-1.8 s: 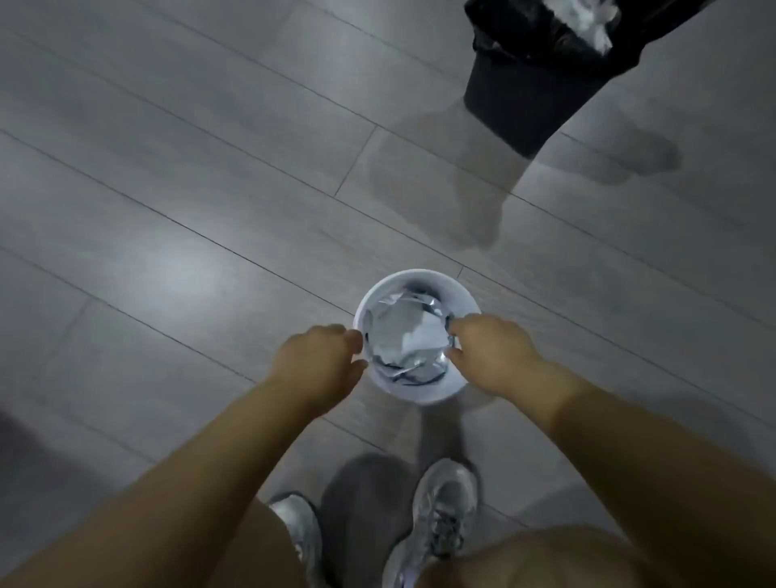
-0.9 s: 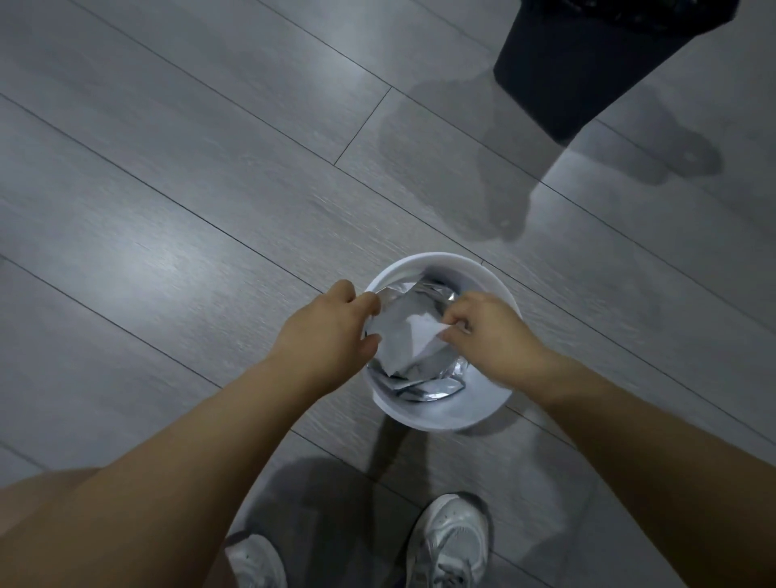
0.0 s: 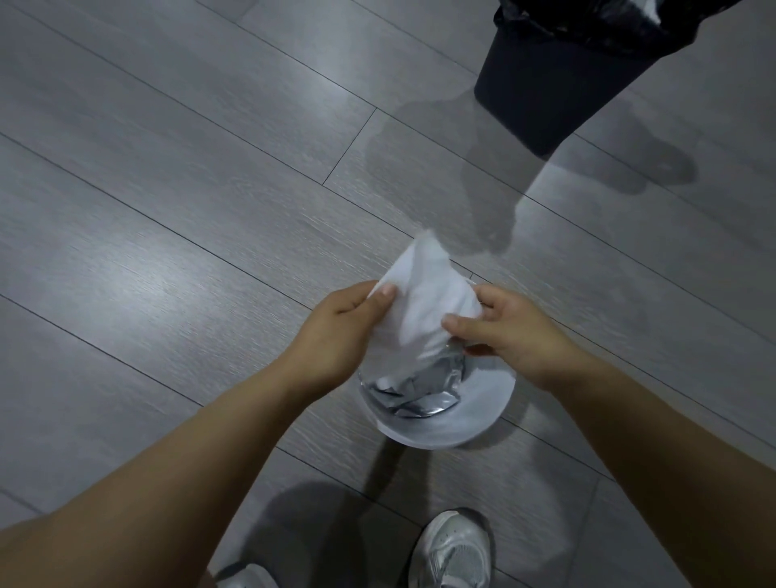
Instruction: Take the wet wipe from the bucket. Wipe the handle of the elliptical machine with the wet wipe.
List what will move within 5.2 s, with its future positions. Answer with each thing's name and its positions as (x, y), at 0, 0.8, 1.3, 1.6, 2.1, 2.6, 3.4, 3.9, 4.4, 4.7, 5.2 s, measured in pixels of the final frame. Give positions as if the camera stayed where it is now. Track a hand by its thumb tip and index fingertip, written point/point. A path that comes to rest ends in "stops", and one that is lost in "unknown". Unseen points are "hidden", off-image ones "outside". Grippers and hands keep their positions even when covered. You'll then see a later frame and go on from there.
white wet wipe: (418, 306) (408, 306) (401, 327) (413, 326) (383, 315) (321, 324) (351, 319) hidden hidden hidden hidden
left hand: (391, 281)/(418, 304) (393, 297)/(391, 302) (387, 306)/(389, 293) (391, 309)/(377, 308) (331, 290)/(328, 293) (264, 294)/(296, 283) (323, 266)/(351, 281) unknown
right hand: (441, 317)/(437, 303) (419, 284)/(441, 288) (412, 289)/(385, 304) (408, 317)/(393, 302) (433, 322)/(423, 301) (476, 340)/(467, 331) (445, 357)/(433, 294) unknown

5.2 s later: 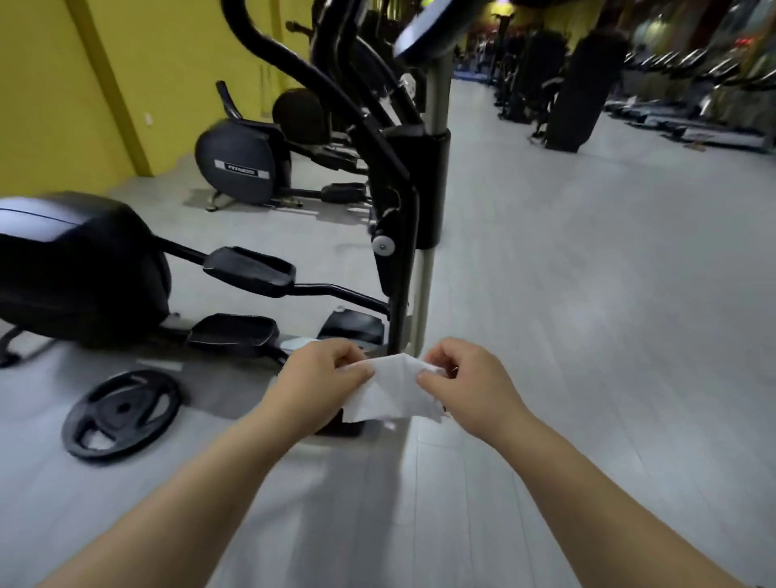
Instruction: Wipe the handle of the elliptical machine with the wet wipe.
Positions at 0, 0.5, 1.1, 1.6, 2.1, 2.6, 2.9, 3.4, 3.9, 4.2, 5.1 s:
white wet wipe: (393, 388) (180, 295) (185, 99) outside outside outside outside outside outside outside outside
left hand: (371, 364)/(369, 375) (187, 294)/(185, 289) (171, 78)/(174, 76) outside outside outside outside outside outside outside outside
right hand: (420, 372)/(424, 375) (184, 301)/(163, 290) (184, 86)/(191, 76) outside outside outside outside outside outside outside outside

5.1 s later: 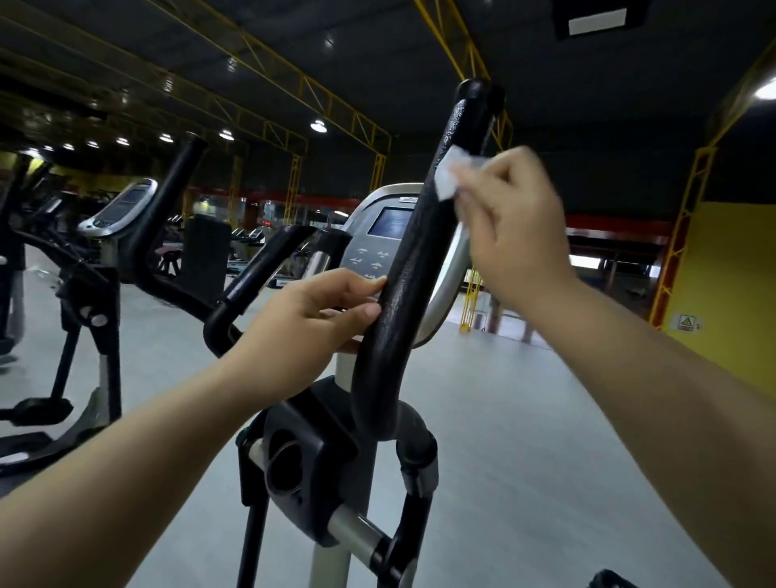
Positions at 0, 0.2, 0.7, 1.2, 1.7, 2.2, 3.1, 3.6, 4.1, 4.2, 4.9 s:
white wet wipe: (453, 172) (408, 299) (409, 330) (480, 168) (446, 100) (440, 79) (396, 219) (356, 346) (489, 184) (486, 171) (467, 174)
left hand: (380, 308)/(396, 308) (372, 308)/(380, 319) (384, 290)/(389, 284) (440, 209)/(452, 167) (460, 167)/(467, 131) (451, 176)/(454, 158) (354, 276)/(349, 280) (317, 312)/(313, 311) (383, 273)/(387, 260) (420, 237)/(424, 210) (448, 220)/(456, 203)
right hand: (466, 180)/(454, 175) (413, 314)/(406, 314) (425, 345)/(420, 301) (480, 188)/(467, 180) (469, 75)/(440, 92) (457, 67)/(443, 84) (395, 218)/(411, 244) (395, 349)/(387, 359) (504, 195)/(497, 172) (492, 185)/(490, 155) (468, 185)/(464, 160)

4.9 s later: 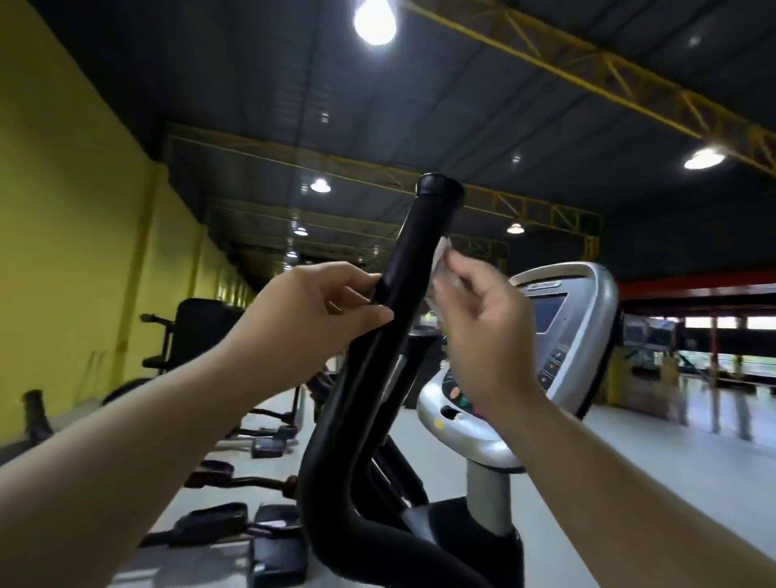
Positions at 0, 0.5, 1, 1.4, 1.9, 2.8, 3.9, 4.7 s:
white wet wipe: (439, 261) (439, 233) (449, 233) (417, 294) (390, 362) (327, 494) (383, 480) (363, 509)
left hand: (395, 313)/(398, 295) (403, 302)/(414, 270) (417, 280)/(423, 252) (407, 278)/(419, 264) (395, 304)/(398, 287) (329, 411)/(341, 404) (319, 494)/(344, 449) (326, 524)/(315, 482)
right hand: (438, 272)/(437, 247) (443, 271)/(445, 238) (445, 256)/(444, 240) (415, 301)/(422, 291) (393, 364)/(390, 363) (346, 506)/(321, 496) (386, 510)/(371, 501) (373, 499)/(368, 482)

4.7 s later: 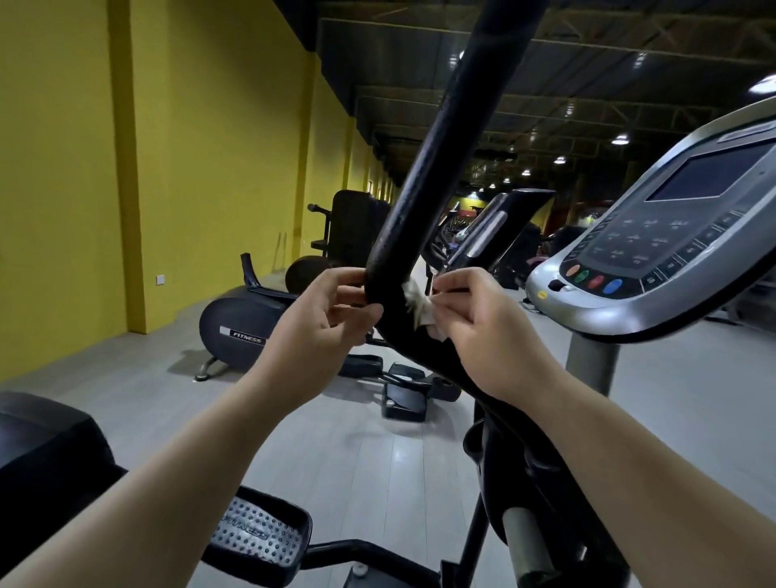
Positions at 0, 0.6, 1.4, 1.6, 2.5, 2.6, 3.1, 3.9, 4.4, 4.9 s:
white wet wipe: (421, 308) (421, 295) (368, 285) (374, 315) (424, 346) (430, 324) (456, 360) (458, 342) (459, 357) (406, 365)
left hand: (384, 305)/(379, 275) (393, 322)/(408, 292) (370, 290)/(374, 276) (379, 328)/(382, 313) (408, 328)/(418, 311) (396, 310)/(400, 291) (392, 286)/(372, 266) (389, 299)/(370, 276) (390, 300)/(372, 285) (379, 298)/(370, 289)
right hand: (430, 302)/(427, 289) (434, 291)/(426, 266) (457, 304)/(450, 300) (466, 313)/(461, 312) (437, 335)/(438, 324) (448, 307)/(449, 301) (462, 335)/(455, 337) (461, 330)/(452, 336) (459, 342)/(456, 331) (428, 367)/(411, 352)

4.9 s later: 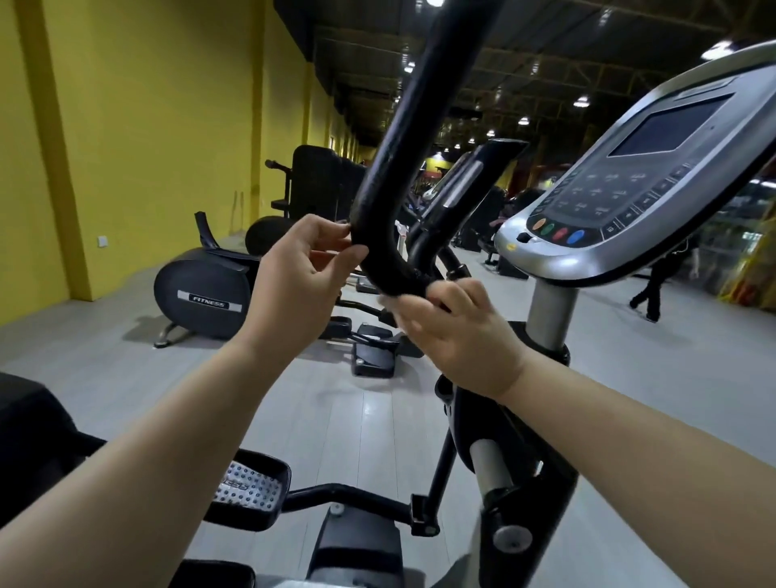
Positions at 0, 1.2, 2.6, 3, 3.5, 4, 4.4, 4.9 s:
white wet wipe: (390, 308) (427, 284) (469, 346) (610, 411) (768, 414) outside (711, 327) (611, 293)
left hand: (366, 241)/(356, 232) (378, 241)/(369, 240) (410, 347)/(400, 355) (514, 424)/(482, 424) (681, 391)/(633, 388) (708, 362)/(679, 361) (643, 315)/(627, 316) (577, 282)/(570, 283)
right hand: (412, 310)/(396, 296) (420, 272)/(408, 292) (482, 344)/(471, 346) (621, 391)/(598, 384) (759, 384)/(746, 384) (763, 351)/(756, 356) (700, 310)/(701, 316) (605, 281)/(601, 282)

